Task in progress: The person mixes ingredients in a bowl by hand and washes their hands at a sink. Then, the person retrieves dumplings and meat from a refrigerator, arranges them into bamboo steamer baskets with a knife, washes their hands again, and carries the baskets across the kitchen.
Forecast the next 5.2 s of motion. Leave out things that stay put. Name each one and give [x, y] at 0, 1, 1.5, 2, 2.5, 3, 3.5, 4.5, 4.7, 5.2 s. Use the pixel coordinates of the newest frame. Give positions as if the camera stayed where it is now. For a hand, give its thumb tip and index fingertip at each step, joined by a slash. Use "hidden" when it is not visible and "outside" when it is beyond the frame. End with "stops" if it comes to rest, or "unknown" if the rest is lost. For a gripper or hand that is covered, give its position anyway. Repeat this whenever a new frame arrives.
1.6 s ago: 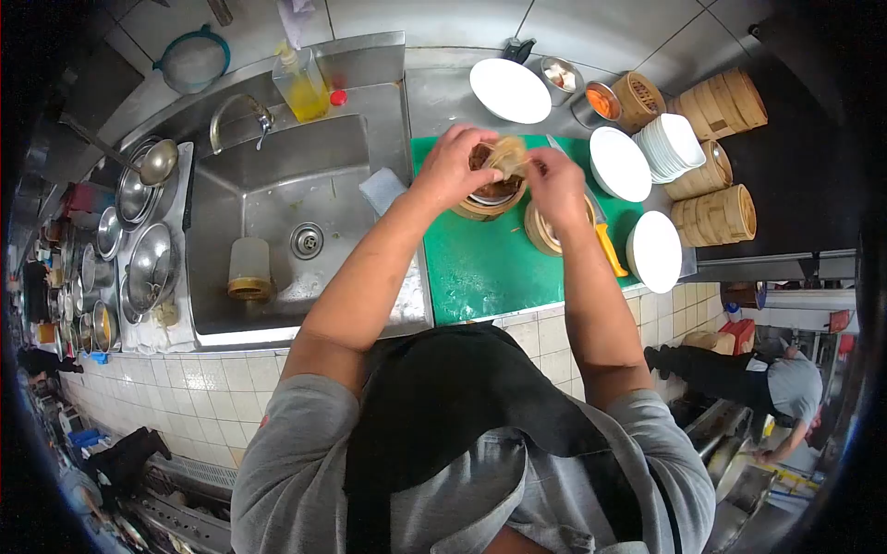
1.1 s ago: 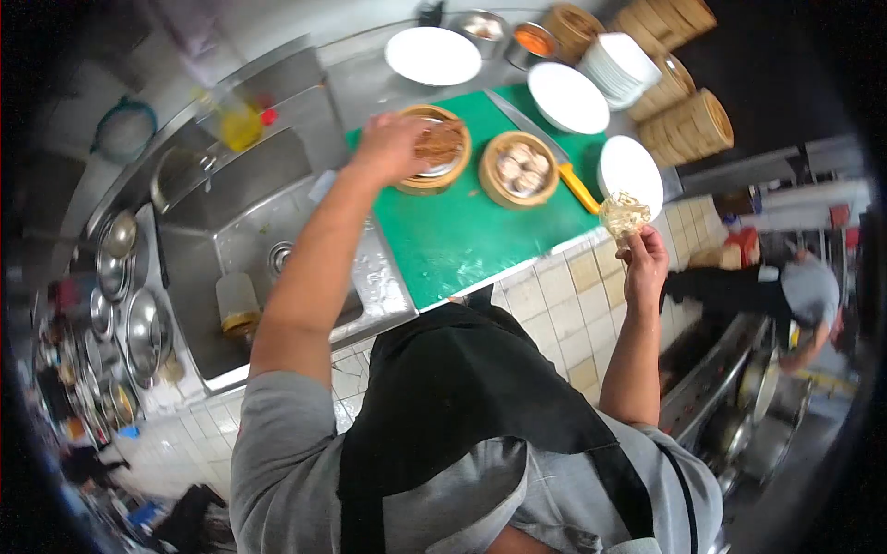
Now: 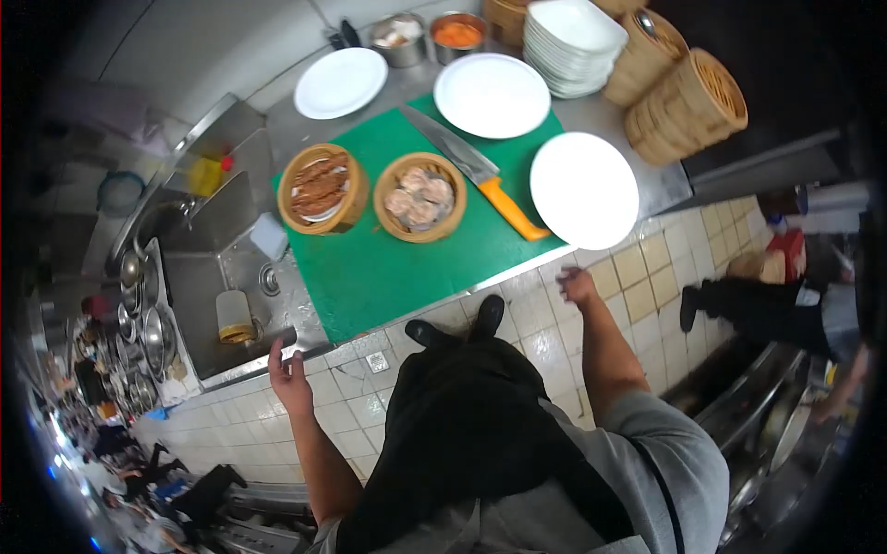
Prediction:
small red garnish piece: hidden hidden hidden hidden hidden [400, 37] [287, 44] [256, 165] [302, 183] hidden
left hand: [298, 355]/[280, 339] [362, 446]/[351, 446] [404, 445]/[394, 449] [409, 432]/[397, 436] [424, 439]/[411, 438] [416, 429]/[403, 430] [416, 424]/[404, 425] [385, 487]/[381, 484] [372, 485]/[369, 483] [373, 471]/[368, 467]
right hand: [558, 282]/[558, 270] [380, 37]/[386, 36] [398, 37]/[402, 37] [400, 38]/[404, 36] [405, 35]/[406, 33] [403, 32]/[403, 27] [292, 46]/[288, 42] [260, 176]/[259, 166] [296, 169]/[300, 163] [216, 252]/[216, 244]

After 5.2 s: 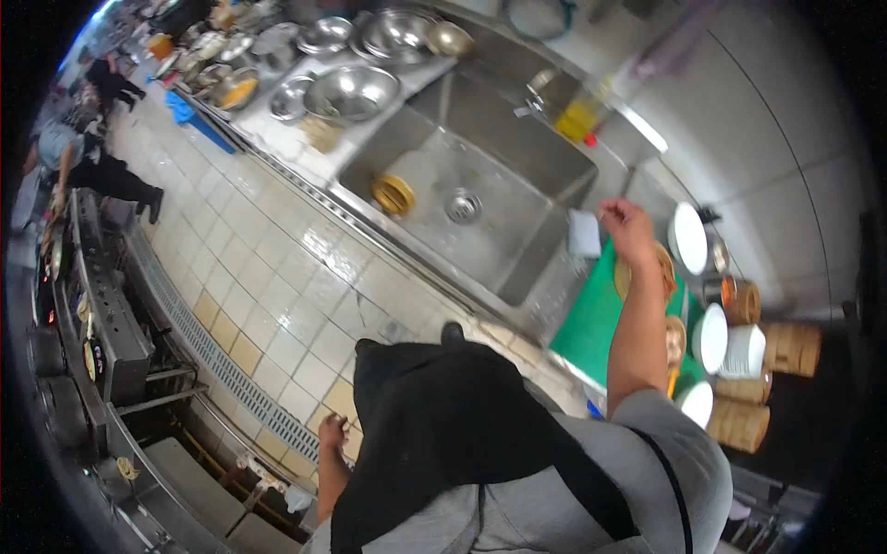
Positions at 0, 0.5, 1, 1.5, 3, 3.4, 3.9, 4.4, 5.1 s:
left hand: [346, 419]/[337, 409] [270, 377]/[265, 373] [230, 311]/[228, 312] [214, 300]/[218, 305] [211, 199]/[216, 195] [252, 196]/[261, 197] [365, 156]/[379, 155] [443, 170]/[449, 167] [580, 234]/[572, 215]
right hand: [605, 215]/[604, 207] [417, 93]/[424, 83] outside outside [308, 106]/[310, 106] [562, 311]/[560, 302] [759, 271]/[758, 277] [682, 279]/[682, 276] [516, 308]/[527, 312]

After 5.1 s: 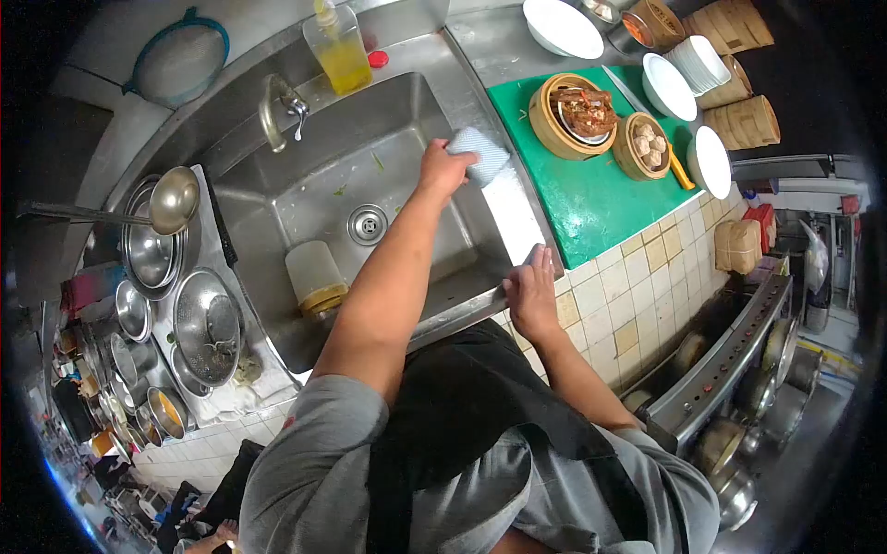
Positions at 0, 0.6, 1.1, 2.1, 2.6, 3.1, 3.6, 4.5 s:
light blue sponge: [478, 155] [326, 280] [425, 187] [408, 216] stops
curved steel faucet: [273, 100] [273, 100] [282, 98] [291, 92] [268, 98] stops
steel mixing bowl: [150, 242] [150, 242] [150, 242] [150, 242] [150, 242] [150, 242] [150, 242] [113, 266]
left hand: [476, 157]/[447, 142] [318, 279]/[306, 271] [352, 161]/[332, 152] [318, 213]/[318, 203] [323, 163]/[334, 164] [248, 371]/[234, 380] [214, 374]/[206, 372] [110, 292]/[111, 292]
right hand: [508, 282]/[517, 273] [385, 143]/[394, 131] [424, 182]/[430, 173] [315, 120]/[313, 103] [328, 158]/[324, 154] [325, 200]/[325, 196] [226, 305]/[235, 286] [253, 300]/[254, 286]

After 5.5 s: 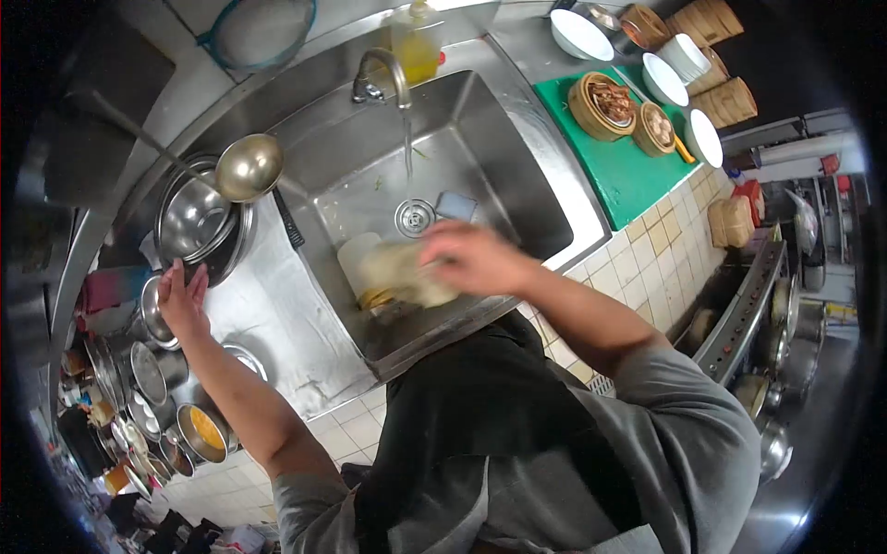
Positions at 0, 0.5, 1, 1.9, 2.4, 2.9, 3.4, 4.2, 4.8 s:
curved steel faucet: [387, 62] [387, 62] [387, 62] [387, 62] [387, 62] [387, 62] [387, 62] [387, 62] [357, 89]
beige cleaning rag: [409, 273] [534, 147] [507, 45] [475, 291] [394, 134] hidden hidden [560, 190] [574, 190]
left hand: [177, 264]/[178, 268] [268, 304]/[262, 298] [372, 331]/[361, 324] [426, 136]/[424, 136] [391, 113]/[365, 111] [419, 115]/[422, 108] [411, 101]/[418, 97] [416, 127]/[405, 128] [390, 95]/[383, 103]
right hand: [435, 273]/[426, 261] [535, 170]/[546, 143] [525, 54]/[519, 48] [496, 289]/[482, 287] [388, 134]/[380, 118] [401, 153]/[395, 141] [399, 154]/[399, 150] [564, 209]/[579, 168] [575, 239]/[578, 204]

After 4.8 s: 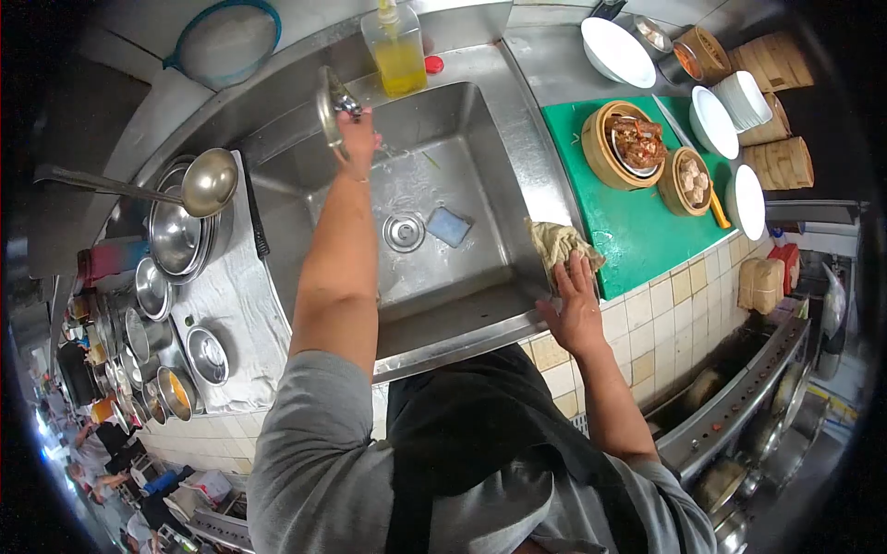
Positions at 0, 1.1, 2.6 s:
bamboo steamer with brown meat: [625, 144] [625, 144] [697, 272]
bamboo steamer with dumplings: [686, 181] [686, 181] [673, 463]
curved steel faucet: [326, 104] [301, 88] hidden
left hand: [371, 106]/[367, 113] [379, 248]/[373, 224] [687, 308]/[698, 299]
right hand: [545, 303]/[559, 264] [595, 290]/[608, 263] [650, 471]/[659, 477]

